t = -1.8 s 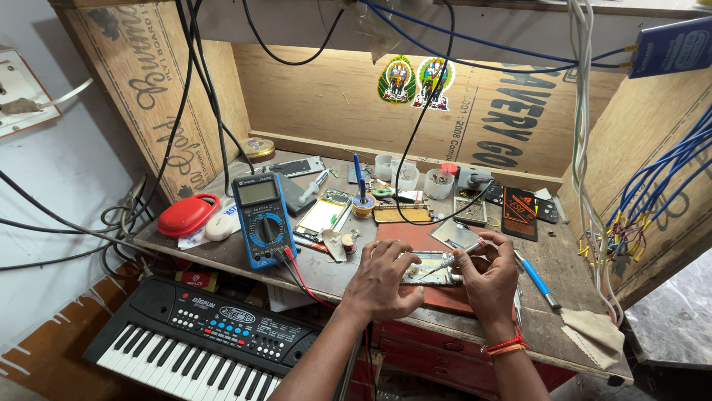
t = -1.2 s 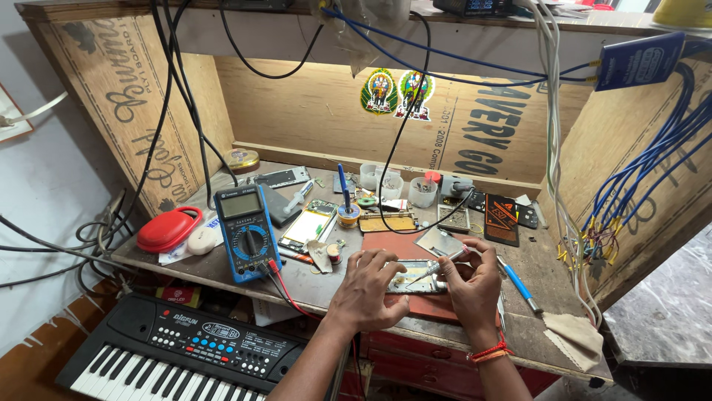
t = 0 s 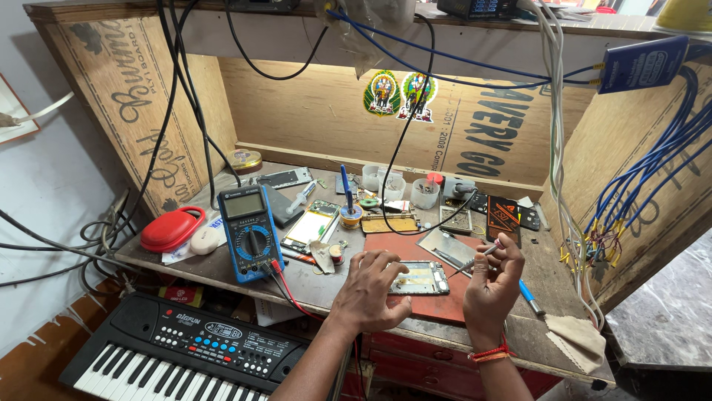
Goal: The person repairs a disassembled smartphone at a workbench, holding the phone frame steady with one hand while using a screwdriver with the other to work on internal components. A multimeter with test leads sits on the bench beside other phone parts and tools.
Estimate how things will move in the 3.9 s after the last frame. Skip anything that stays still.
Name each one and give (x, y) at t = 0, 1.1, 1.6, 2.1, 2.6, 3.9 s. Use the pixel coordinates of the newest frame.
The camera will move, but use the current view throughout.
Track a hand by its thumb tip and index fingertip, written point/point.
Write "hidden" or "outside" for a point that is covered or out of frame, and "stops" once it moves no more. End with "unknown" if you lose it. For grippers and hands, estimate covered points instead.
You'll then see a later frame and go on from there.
small silver screwdriver: (476, 260) (473, 258) (463, 253) (454, 256) (453, 258) (462, 256)
right hand: (479, 254)/(499, 236) (472, 254)/(490, 235) (462, 258)/(473, 231) (452, 260)/(464, 232) (455, 255)/(463, 229) (460, 254)/(474, 229)

